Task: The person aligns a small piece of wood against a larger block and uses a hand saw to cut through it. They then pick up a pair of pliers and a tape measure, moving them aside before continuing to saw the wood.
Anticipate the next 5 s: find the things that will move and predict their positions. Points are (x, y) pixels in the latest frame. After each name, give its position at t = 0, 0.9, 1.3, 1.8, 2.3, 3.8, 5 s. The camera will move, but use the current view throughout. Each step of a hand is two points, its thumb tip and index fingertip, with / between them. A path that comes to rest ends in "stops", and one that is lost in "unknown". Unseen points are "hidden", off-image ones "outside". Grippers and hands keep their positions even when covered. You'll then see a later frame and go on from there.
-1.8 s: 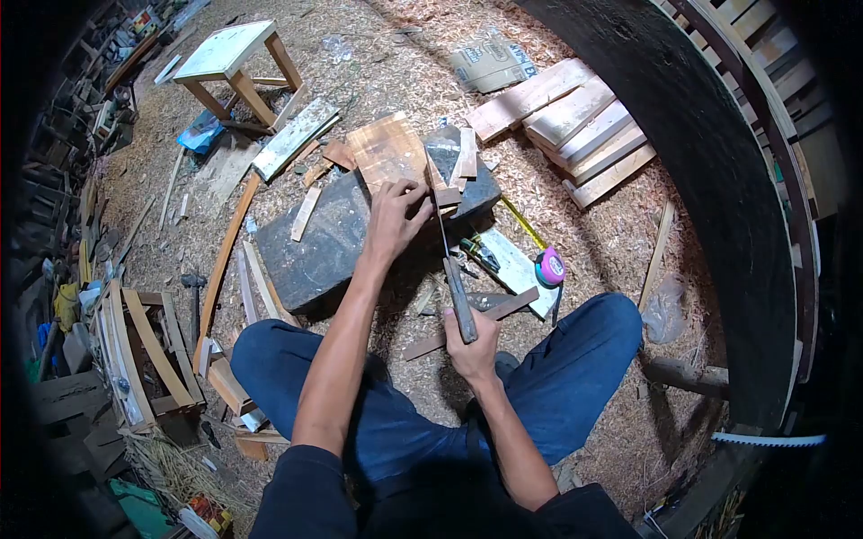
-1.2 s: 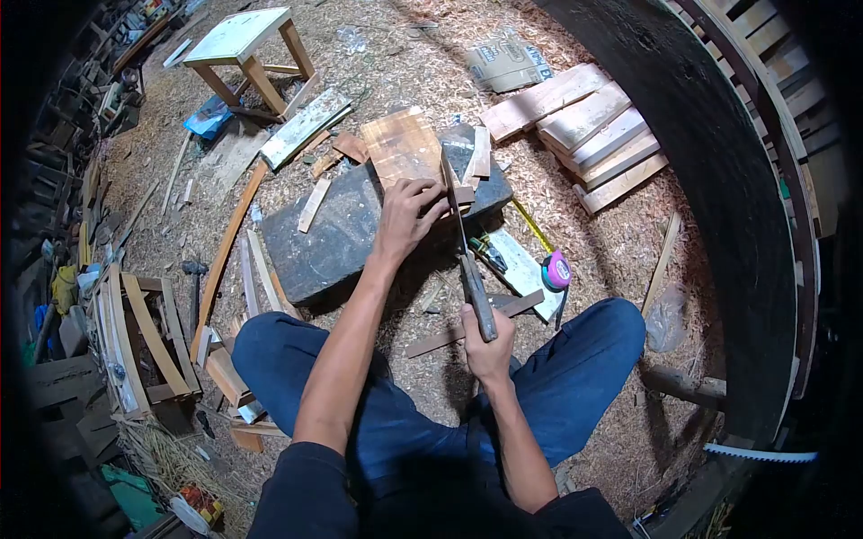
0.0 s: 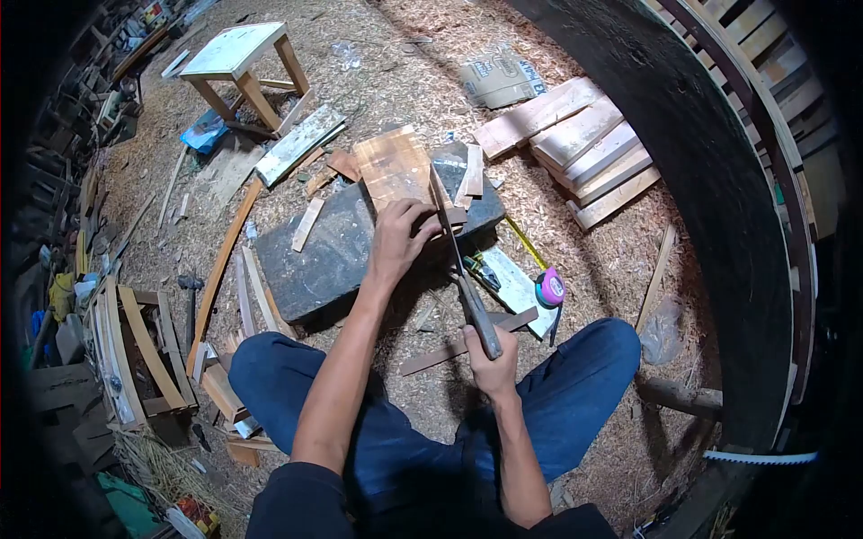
hand saw: (458, 265) (460, 272) (471, 265) (468, 269) (468, 279) (456, 232) (431, 206)
small dark wood strip: (438, 218) (438, 217) (439, 215) (447, 215) (449, 215) (443, 211) (407, 225)
left hand: (436, 225)/(430, 210) (435, 223)/(429, 205) (437, 224)/(434, 203) (444, 224)/(439, 204) (445, 221)/(440, 203) (438, 221)/(436, 204) (411, 235)/(399, 215)
right hand: (468, 327)/(471, 345) (471, 332)/(473, 351) (475, 331)/(478, 350) (469, 331)/(471, 349) (471, 339)/(473, 355) (457, 289)/(466, 310) (442, 274)/(456, 264)

